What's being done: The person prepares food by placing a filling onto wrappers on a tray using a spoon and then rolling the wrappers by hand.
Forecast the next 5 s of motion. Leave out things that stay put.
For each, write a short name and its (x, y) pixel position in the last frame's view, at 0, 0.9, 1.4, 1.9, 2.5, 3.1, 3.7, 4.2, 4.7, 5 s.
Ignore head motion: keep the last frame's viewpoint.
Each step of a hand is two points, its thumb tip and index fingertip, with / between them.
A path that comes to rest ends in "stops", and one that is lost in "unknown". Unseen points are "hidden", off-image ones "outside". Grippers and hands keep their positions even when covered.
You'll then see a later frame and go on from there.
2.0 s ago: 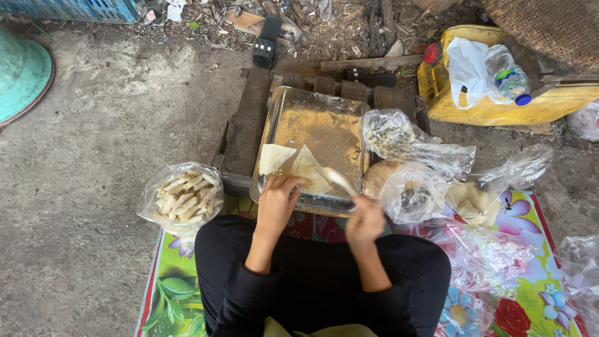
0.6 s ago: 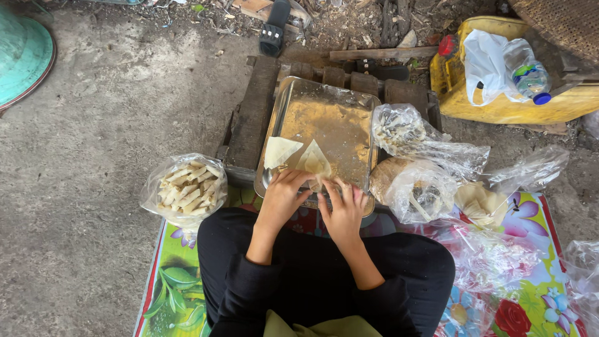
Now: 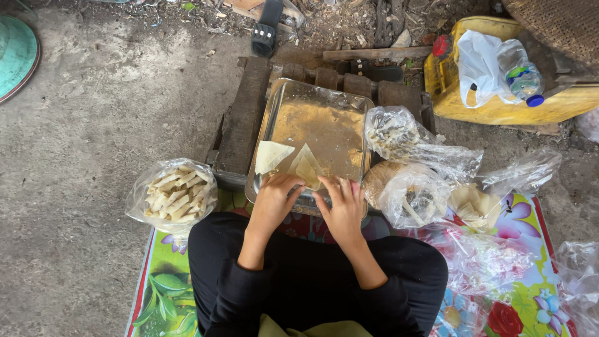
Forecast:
pale pastry wrapper: (306, 168) (305, 172) (307, 164) (306, 161) (307, 160) (309, 156) (306, 157) stops
left hand: (304, 189)/(301, 182) (302, 185)/(300, 183) (304, 183)/(304, 180) (298, 182)/(303, 174) (295, 181)/(303, 172) (296, 177)/(303, 167) (300, 171)/(303, 160) (301, 171)/(304, 157) (298, 168)/(302, 152) (300, 155)/(300, 148)
right hand: (314, 195)/(321, 179) (308, 185)/(312, 183) (314, 182)/(313, 180) (316, 180)/(313, 175) (316, 181)/(316, 173) (319, 171)/(314, 166) (316, 169)/(313, 163) (318, 166)/(313, 159) (314, 159)/(311, 155) (317, 174)/(318, 166)

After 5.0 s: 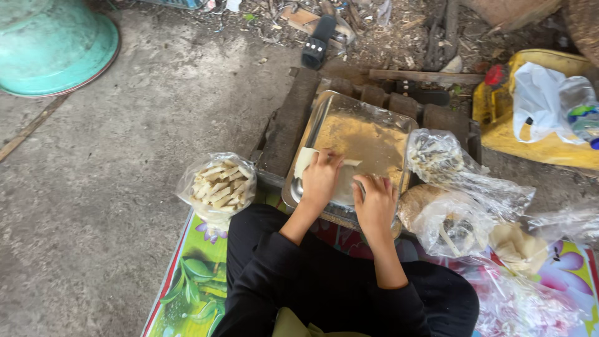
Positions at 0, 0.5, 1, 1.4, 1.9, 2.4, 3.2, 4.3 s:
white plastic spoon: (447, 240) (447, 240) (447, 240) (447, 240) (408, 246) (424, 247) (457, 228) (471, 232)
pale pastry wrapper: (345, 163) (224, 176) hidden hidden hidden hidden hidden hidden
left hand: (341, 164)/(343, 157) (227, 179)/(220, 170) (250, 207)/(250, 197) (279, 211)/(279, 200) (284, 211)/(288, 198) (296, 207)/(298, 198) (338, 206)/(346, 195) (344, 194)/(343, 190)
right hand: (356, 184)/(358, 176) (360, 183)/(365, 175) (368, 187)/(370, 180) (361, 191)/(363, 182) (420, 257)/(431, 255) (430, 257)/(437, 254) (462, 229)/(461, 220) (505, 258)/(496, 253)

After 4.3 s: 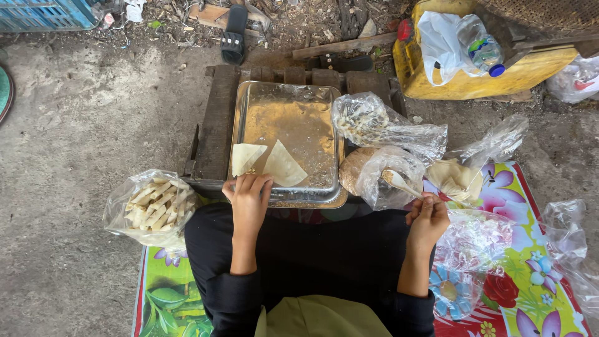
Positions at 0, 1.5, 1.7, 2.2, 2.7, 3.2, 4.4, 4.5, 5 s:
white plastic spoon: (401, 183) (393, 189) (389, 176) (411, 182) (310, 171) (293, 168) (392, 197) stops
right hand: (430, 197)/(423, 195) (409, 198)/(407, 196) (393, 184)/(389, 183) (440, 199)/(433, 199) (335, 178)/(329, 174) (317, 184)/(312, 177) (297, 208)/(298, 196) (290, 199)/(295, 184) (285, 199)/(289, 186)

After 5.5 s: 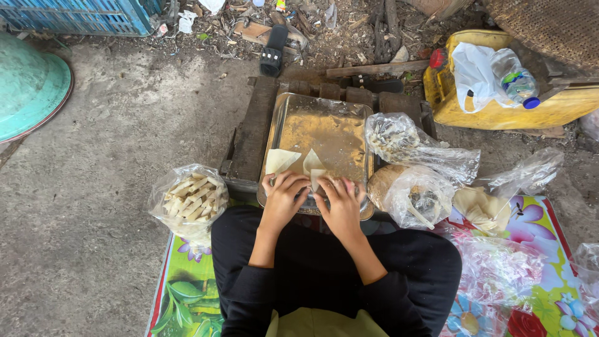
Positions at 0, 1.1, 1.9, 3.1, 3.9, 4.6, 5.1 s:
pale pastry wrapper: (314, 170) (313, 169) (311, 164) (310, 157) (311, 162) (308, 157) (309, 155)
left hand: (308, 190)/(308, 184) (305, 184)/(305, 180) (306, 181)/(308, 173) (305, 175)/(309, 166) (306, 170)/(307, 165) (308, 169)/(307, 156) (306, 169)/(306, 156)
right hand: (314, 195)/(320, 180) (312, 192)/(315, 175) (312, 181)/(315, 174) (317, 174)/(316, 168) (317, 170)/(317, 165) (316, 165)/(314, 156) (314, 162)/(314, 157)

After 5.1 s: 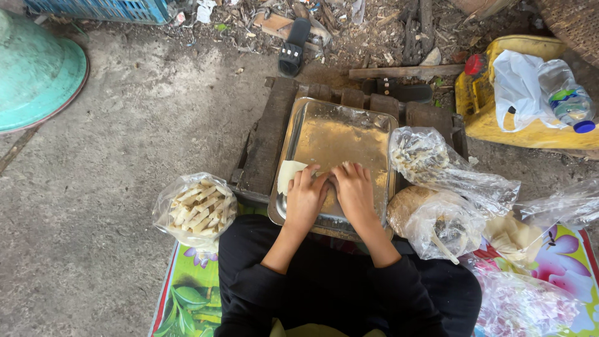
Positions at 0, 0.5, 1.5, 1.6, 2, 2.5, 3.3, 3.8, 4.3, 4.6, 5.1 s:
pale pastry wrapper: (329, 174) (325, 167) (332, 161) (331, 158) hidden hidden hidden hidden hidden hidden hidden
pale pastry wrapper: (290, 173) (290, 173) (290, 173) (290, 173) (295, 176) (299, 172) (337, 182) (338, 184) (339, 179) (368, 159) (346, 159)
pale pastry wrapper: hidden hidden hidden (307, 174) (306, 179) (306, 178) (348, 183) (353, 177) (380, 178) stops
left hand: (325, 187)/(326, 174) (325, 187)/(325, 171) (315, 191)/(316, 178) (308, 193)/(306, 179) (298, 193)/(288, 180) (292, 186)/(289, 183) (321, 179)/(319, 175) (323, 180)/(318, 179) (325, 174)/(322, 172) (353, 147)/(351, 144) (335, 162)/(333, 152)
right hand: (334, 179)/(335, 173) (334, 169)/(332, 168) (335, 164)/(334, 156) (330, 164)/(331, 154) (243, 226)/(236, 194) (466, 221)/(471, 211) (453, 195)/(448, 184) (432, 171)/(416, 161) (435, 175)/(415, 169) (435, 173)/(429, 171) (373, 161)/(352, 148)

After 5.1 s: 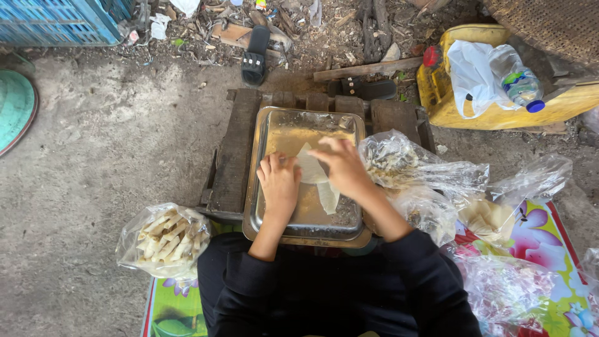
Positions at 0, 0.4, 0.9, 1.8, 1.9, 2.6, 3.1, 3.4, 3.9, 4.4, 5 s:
pale pastry wrapper: (310, 166) (309, 164) (311, 164) (307, 161) (307, 161) (307, 161) (306, 161) (297, 172) (303, 167) stops
pale pastry wrapper: (328, 197) (328, 197) (328, 197) (326, 197) (318, 201) (305, 200) stops
left hand: (299, 170)/(295, 161) (299, 172)/(295, 164) (304, 176)/(298, 157) (317, 184)/(314, 175) (310, 185)/(307, 174) (304, 212)/(309, 207) (304, 218)/(301, 211) (303, 211)/(299, 204) (296, 202)/(294, 189) (294, 200)/(292, 182) (295, 201)/(293, 184)
right hand: (336, 166)/(314, 154) (330, 165)/(309, 139) (392, 163)/(376, 154) (376, 173)/(378, 171) (380, 167)/(381, 161) (356, 196)/(333, 183) (338, 193)/(310, 167) (328, 195)/(305, 178) (332, 193)/(311, 176) (331, 199)/(300, 183) (334, 191)/(326, 175)

